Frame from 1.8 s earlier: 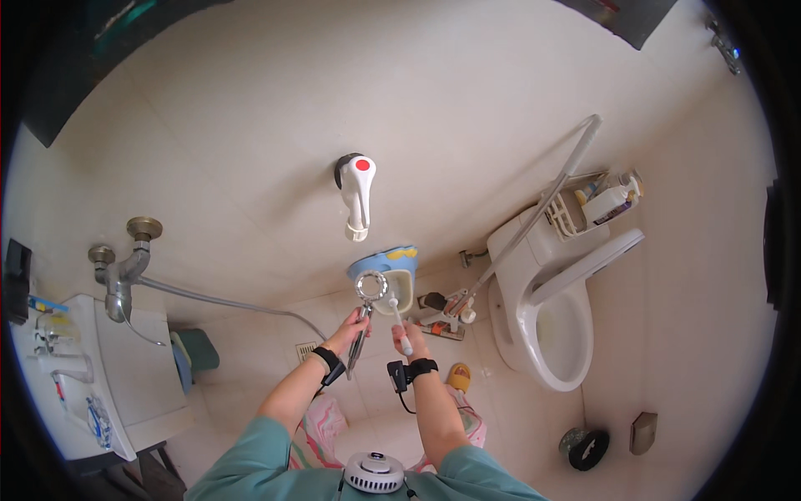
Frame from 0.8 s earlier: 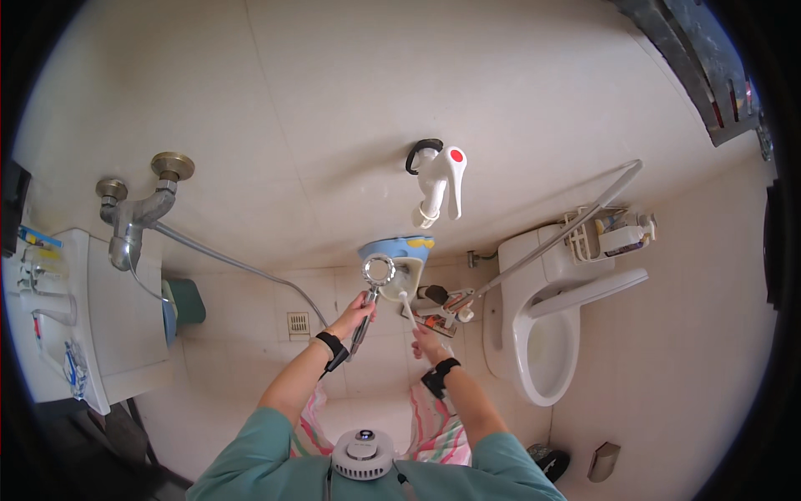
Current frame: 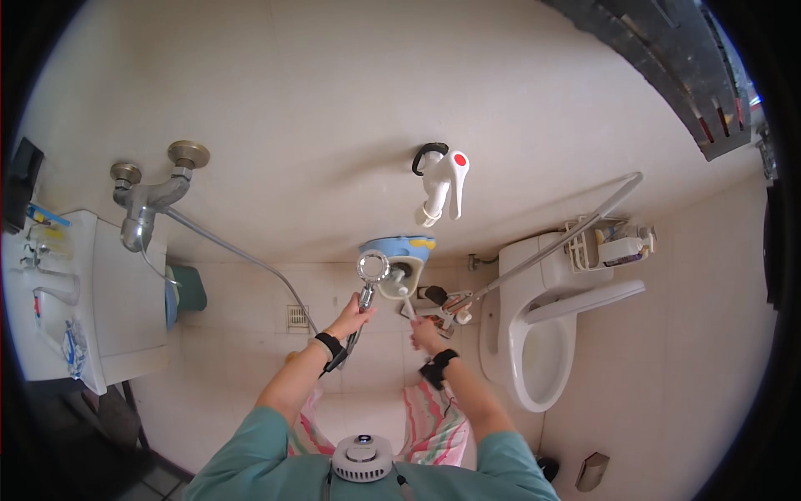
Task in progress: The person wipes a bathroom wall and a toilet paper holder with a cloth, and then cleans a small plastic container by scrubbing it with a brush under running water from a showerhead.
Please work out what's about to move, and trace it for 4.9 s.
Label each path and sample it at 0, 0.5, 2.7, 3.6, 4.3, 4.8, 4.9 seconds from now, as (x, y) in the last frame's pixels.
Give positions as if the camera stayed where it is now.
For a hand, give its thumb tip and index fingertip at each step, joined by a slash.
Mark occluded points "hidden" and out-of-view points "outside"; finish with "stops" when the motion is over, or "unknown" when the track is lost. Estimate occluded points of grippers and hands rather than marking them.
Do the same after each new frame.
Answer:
chrome handheld showerhead: (368, 289) (337, 301) (120, 192) (124, 174) stops
left hand: (385, 307)/(376, 300) (347, 317)/(338, 305) (144, 161)/(133, 188) (394, 277)/(399, 263) (402, 268)/(415, 255) stops
right hand: (424, 318)/(423, 312) (420, 319)/(421, 316) (410, 310)/(413, 309) (428, 321)/(427, 312) (415, 316)/(410, 323) (414, 327)/(420, 314) (428, 334)/(428, 314)

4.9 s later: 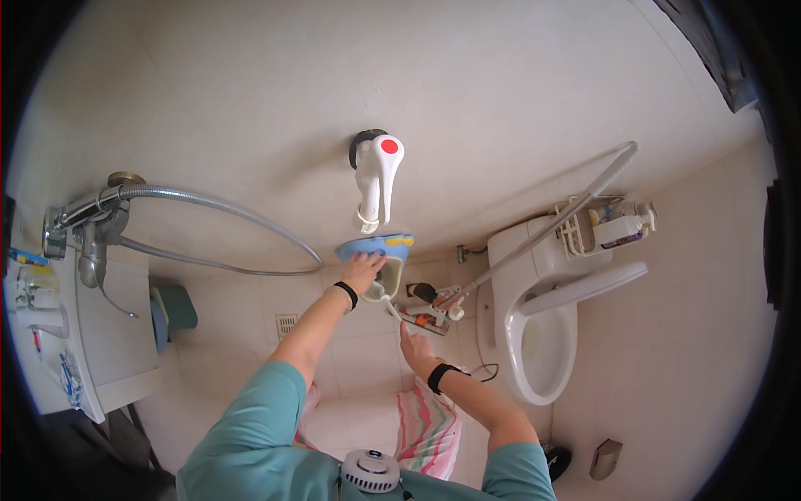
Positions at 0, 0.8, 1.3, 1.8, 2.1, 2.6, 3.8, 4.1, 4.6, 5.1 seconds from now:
white long-handled toilet brush: (394, 313) (377, 311) (379, 310) (363, 260) (408, 289) (395, 274) (397, 311) (414, 329) (419, 345) (444, 360)
left hand: (369, 269)/(385, 254) (363, 269)/(383, 252) (364, 271)/(385, 253) (392, 272)/(401, 260) (365, 267)/(384, 253) (374, 267)/(386, 255) (371, 267)/(389, 252) (376, 258)/(380, 255) (368, 260)/(374, 256) (361, 261)/(360, 253)
right hand: (410, 337)/(408, 315) (380, 313)/(378, 314) (380, 316)/(375, 316) (403, 264)/(399, 257) (410, 291)/(413, 290) (397, 281)/(400, 278) (392, 329)/(391, 326) (427, 357)/(428, 338) (428, 394)/(432, 379) (445, 407)/(445, 396)

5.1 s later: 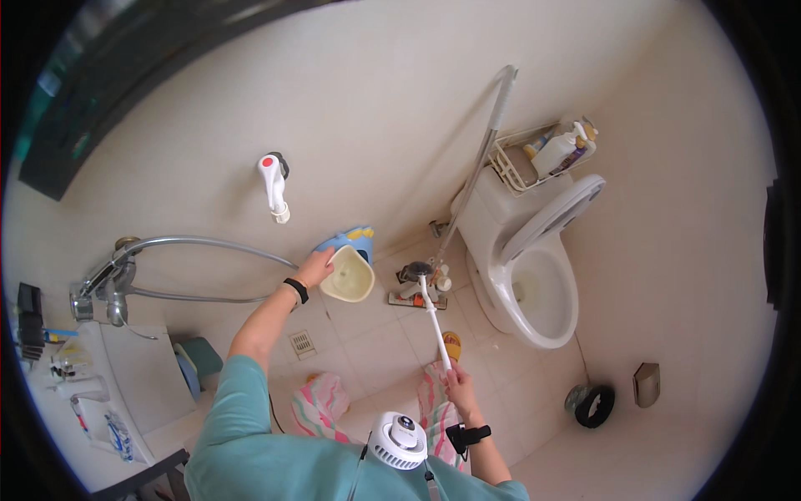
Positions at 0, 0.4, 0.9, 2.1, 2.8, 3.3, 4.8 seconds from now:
white long-handled toilet brush: (436, 326) (516, 375) (565, 378) (558, 381) (576, 373) (572, 372) (666, 348)
cream plastic container: (347, 274) (390, 288) (538, 299) (604, 260) (665, 265) (676, 281) (669, 316)
left hand: (334, 260)/(331, 253) (360, 264)/(352, 261) (508, 271)/(501, 268) (576, 282)/(581, 280) (631, 250)/(630, 246) (645, 244)/(639, 247) (655, 273)/(654, 266)
right hand: (449, 369)/(447, 359) (515, 411)/(514, 398) (561, 407)/(558, 397) (550, 407)/(548, 399) (569, 394)/(564, 388) (567, 394)/(562, 387) (677, 371)/(677, 363)

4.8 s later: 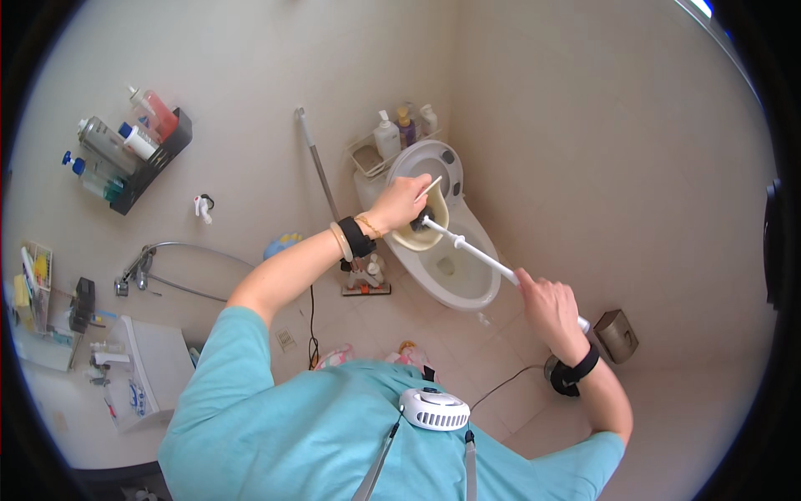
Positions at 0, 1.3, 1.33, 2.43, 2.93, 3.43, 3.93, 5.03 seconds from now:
white long-handled toilet brush: (488, 261) (440, 279) (443, 276) (382, 284) (275, 245) (307, 276) (325, 314) (337, 300)
cream plastic container: (421, 218) (358, 249) (355, 251) (277, 290) (254, 281) (243, 271) (275, 274) (304, 269)
left hand: (426, 191)/(421, 186) (338, 249)/(339, 249) (331, 253)/(334, 251) (266, 308)/(264, 304) (232, 301)/(236, 297) (220, 272)/(221, 271) (264, 258)/(265, 255) (289, 251)/(290, 249)
right hand: (528, 287)/(526, 278) (483, 312)/(481, 299) (487, 314)/(484, 302) (413, 317)/(417, 309) (311, 254)/(310, 244) (330, 306)/(338, 296) (334, 345)/(345, 342) (349, 325)/(354, 326)

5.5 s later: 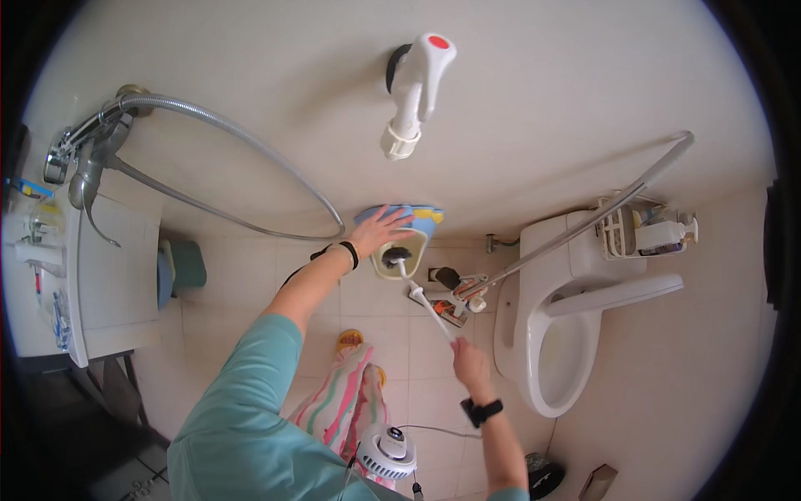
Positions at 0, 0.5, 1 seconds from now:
white long-handled toilet brush: (434, 314) (441, 269) (438, 255)
right hand: (453, 341)/(457, 341) (445, 270)/(448, 271) (450, 255)/(449, 254)

